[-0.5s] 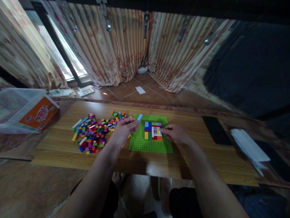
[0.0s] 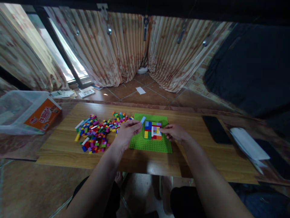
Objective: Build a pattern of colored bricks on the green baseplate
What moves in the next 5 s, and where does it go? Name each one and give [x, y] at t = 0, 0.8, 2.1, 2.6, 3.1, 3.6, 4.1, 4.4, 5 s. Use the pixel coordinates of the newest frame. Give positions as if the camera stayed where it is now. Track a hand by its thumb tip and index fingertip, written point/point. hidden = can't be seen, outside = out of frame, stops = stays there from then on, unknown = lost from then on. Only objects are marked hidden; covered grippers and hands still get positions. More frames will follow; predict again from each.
long light blue brick: [143, 120] [155, 133] [150, 133] [150, 133] [150, 133] [151, 133] [150, 133] [151, 136] [151, 136]
left hand: [144, 125]/[141, 125] [155, 133]/[152, 137] [147, 134]/[151, 138] [149, 132]/[151, 136] [150, 132]/[151, 135] [151, 132]/[150, 135] [149, 131]/[149, 136] [135, 123]/[137, 128] [129, 122]/[131, 119]
right hand: [157, 130]/[162, 132] [158, 135]/[156, 130] [150, 138]/[151, 141] [152, 138]/[153, 141] [155, 136]/[156, 139] [151, 137]/[155, 141] [151, 137]/[156, 140] [159, 133]/[163, 133] [154, 140]/[153, 124]

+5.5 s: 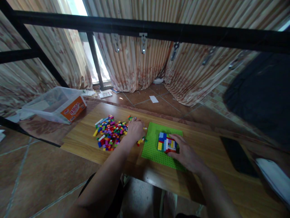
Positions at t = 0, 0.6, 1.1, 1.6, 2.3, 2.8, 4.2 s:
left hand: [140, 130]/[143, 129] [134, 128]/[138, 127] [134, 124]/[138, 126] [128, 122]/[131, 123] [94, 116]/[97, 116] [97, 118]/[98, 115] [110, 134]/[110, 133]
right hand: [169, 152]/[168, 136] [170, 152]/[168, 138] [169, 151]/[169, 137] [171, 152]/[169, 138] [125, 151]/[122, 150] [123, 143]/[123, 145] [127, 146]/[122, 146]

